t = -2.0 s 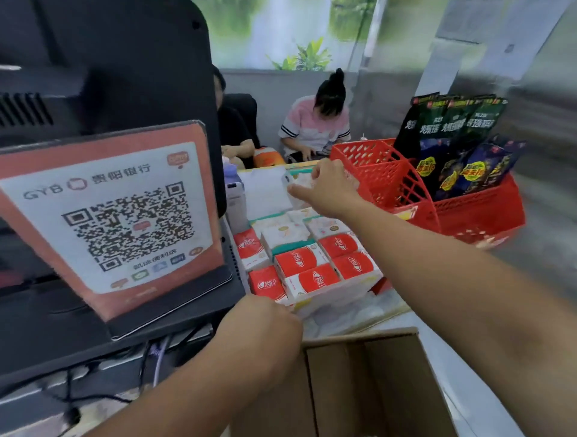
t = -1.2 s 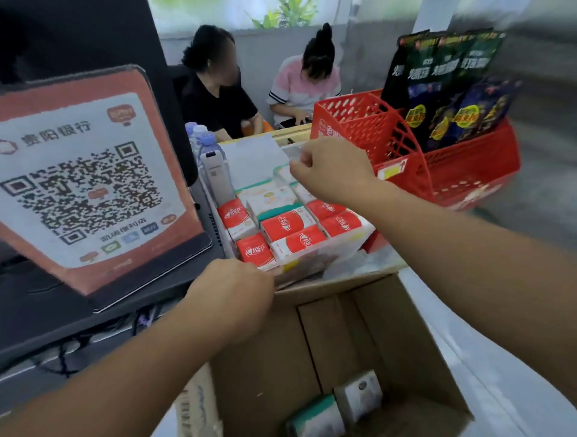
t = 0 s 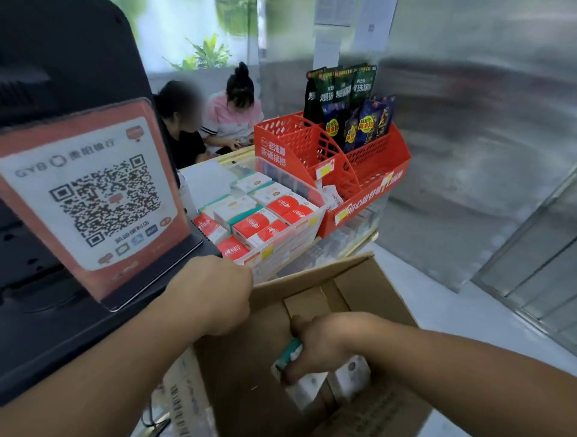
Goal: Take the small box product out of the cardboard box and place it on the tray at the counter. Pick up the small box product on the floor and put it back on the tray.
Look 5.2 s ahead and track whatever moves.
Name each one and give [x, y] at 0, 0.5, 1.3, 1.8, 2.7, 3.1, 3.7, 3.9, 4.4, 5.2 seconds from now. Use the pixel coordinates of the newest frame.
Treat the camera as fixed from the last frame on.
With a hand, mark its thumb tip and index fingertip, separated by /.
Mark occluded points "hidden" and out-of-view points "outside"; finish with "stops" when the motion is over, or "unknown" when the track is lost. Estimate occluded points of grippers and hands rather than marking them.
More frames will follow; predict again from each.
open cardboard box: [293, 351] [310, 283] [311, 308] [321, 357] [308, 341] [324, 334] [318, 282] [317, 285] [377, 302] outside
white and green tissue pack: [299, 374] [212, 151] [220, 197] stops
white and green tissue pack: [350, 377] [350, 377] [350, 377] [358, 377] [320, 383] [331, 301] [240, 179] [238, 177] [251, 174] [251, 174]
left hand: [248, 296]/[243, 289] [243, 276]/[251, 283] [241, 281]/[243, 285] [289, 280]/[280, 279] [269, 285]/[263, 282] [267, 283]/[266, 281] [258, 272]/[257, 278] [257, 274]/[257, 276] [318, 267]/[312, 269] [385, 309]/[365, 317]
right hand: [280, 385]/[295, 344] [190, 154]/[210, 140] [233, 179]/[245, 185] [351, 365]/[362, 360] [312, 402]/[326, 354] [327, 289]/[300, 280] [237, 182]/[247, 169] [235, 180]/[244, 162] [335, 256]/[315, 254] [417, 346]/[387, 339]

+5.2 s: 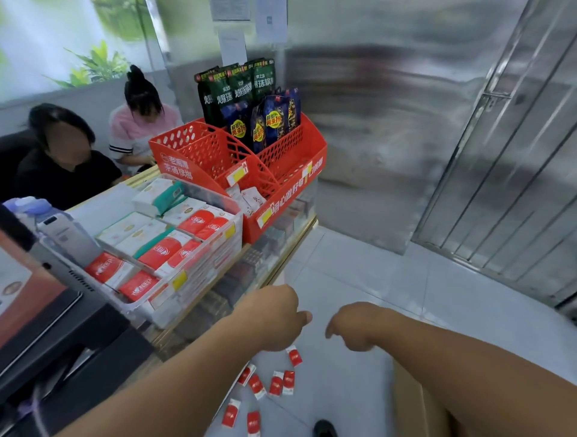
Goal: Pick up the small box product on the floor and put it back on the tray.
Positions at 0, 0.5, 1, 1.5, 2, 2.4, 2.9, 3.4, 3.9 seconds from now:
red and white tissue pack: [276, 384] [276, 384] [276, 384] [276, 384] [279, 379] [280, 376] [304, 343] [349, 235] [187, 145]
red and white tissue pack: [288, 382] [288, 382] [288, 382] [288, 382] [289, 379] [293, 376] [315, 346] [375, 228] [220, 107]
left hand: [305, 311]/[287, 325] [304, 317]/[294, 326] [288, 368]/[283, 369] [275, 376]/[273, 376] [284, 387]/[281, 366] [282, 388]/[283, 364] [307, 354]/[303, 330] [360, 247]/[340, 224] [205, 156]/[178, 136]
right hand: [351, 331]/[326, 331] [340, 325]/[327, 323] [324, 365]/[318, 360] [297, 380]/[298, 373] [283, 388]/[290, 368] [287, 386]/[294, 369] [308, 349]/[321, 336] [362, 230]/[390, 219] [209, 113]/[220, 78]

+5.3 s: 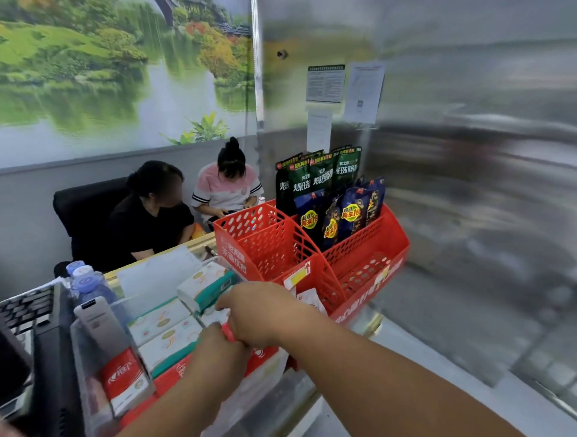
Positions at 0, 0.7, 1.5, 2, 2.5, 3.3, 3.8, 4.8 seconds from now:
red and white tissue pack: [257, 356] hidden hidden hidden [261, 340] stops
red and white tissue pack: [229, 331] hidden hidden hidden [243, 325] stops
red and white tissue pack: outside outside outside outside outside [216, 366] [224, 379] [207, 388]
red and white tissue pack: outside outside outside outside [405, 363] [173, 287] [175, 358] [189, 359]
left hand: [244, 345]/[235, 333] outside outside outside outside [221, 378]/[206, 346] [204, 392]/[209, 369] outside
right hand: [236, 318]/[215, 303] outside outside outside [392, 369]/[420, 347] [158, 308]/[157, 261] [176, 366]/[152, 341] [364, 354]/[358, 357]

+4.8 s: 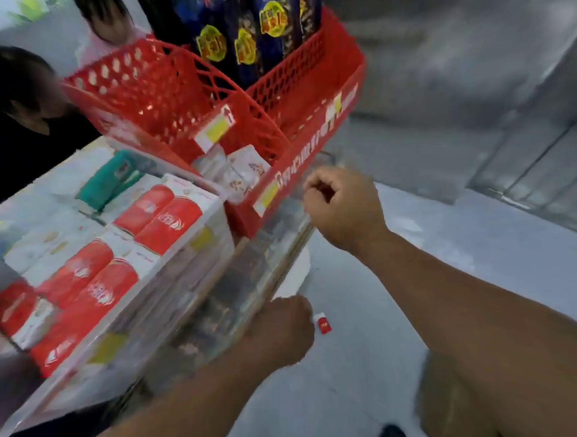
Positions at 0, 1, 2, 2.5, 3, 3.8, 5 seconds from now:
red and white tissue pack: hidden [275, 337] [378, 276] [76, 109] [50, 315] [51, 302] hidden
red and white tissue pack: hidden [288, 353] [400, 233] outside outside outside outside
left hand: [306, 313]/[310, 313] [277, 356]/[287, 336] [399, 298]/[386, 261] [122, 132]/outside outside outside [73, 150]/[86, 162]
right hand: [311, 189]/[306, 197] [286, 360]/[291, 346] [387, 245]/[404, 233] [131, 18]/outside outside/[31, 235] [18, 358]/[23, 340] [66, 251]/[104, 257]

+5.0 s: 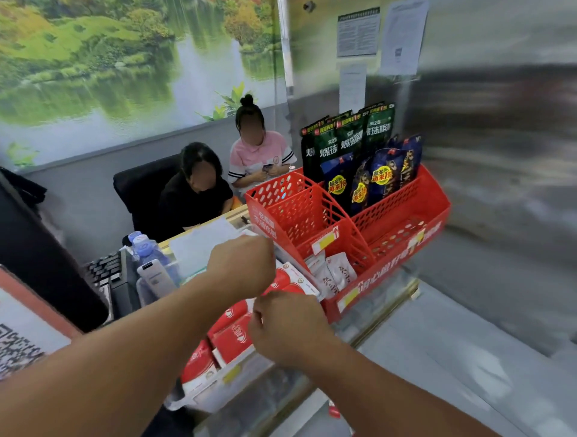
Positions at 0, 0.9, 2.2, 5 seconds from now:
red and white tissue pack: [337, 409] [337, 409] [387, 400] hidden
red and white tissue pack: outside outside [413, 416] [165, 280]
left hand: [265, 254]/[266, 260] [361, 418]/[360, 409] [390, 402]/[377, 394] unknown
right hand: [251, 311]/[261, 318] outside [405, 422]/[420, 423] [169, 275]/[179, 269]

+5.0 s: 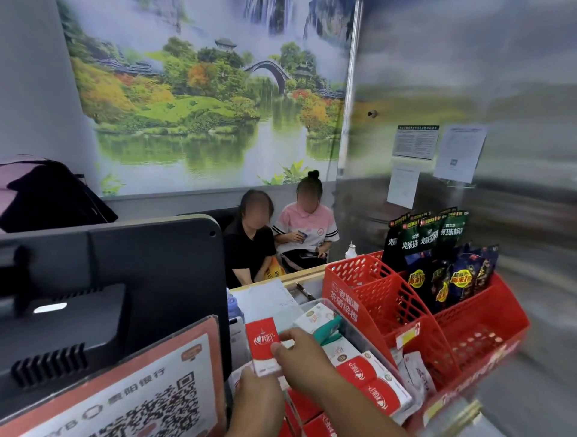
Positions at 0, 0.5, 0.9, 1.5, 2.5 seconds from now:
red and white tissue pack: [263, 345] [250, 385] stops
right hand: [272, 341]/[275, 335] [260, 386]/[269, 389] [275, 371]/[274, 365] [291, 368]/[298, 358] [319, 389]/[342, 359]

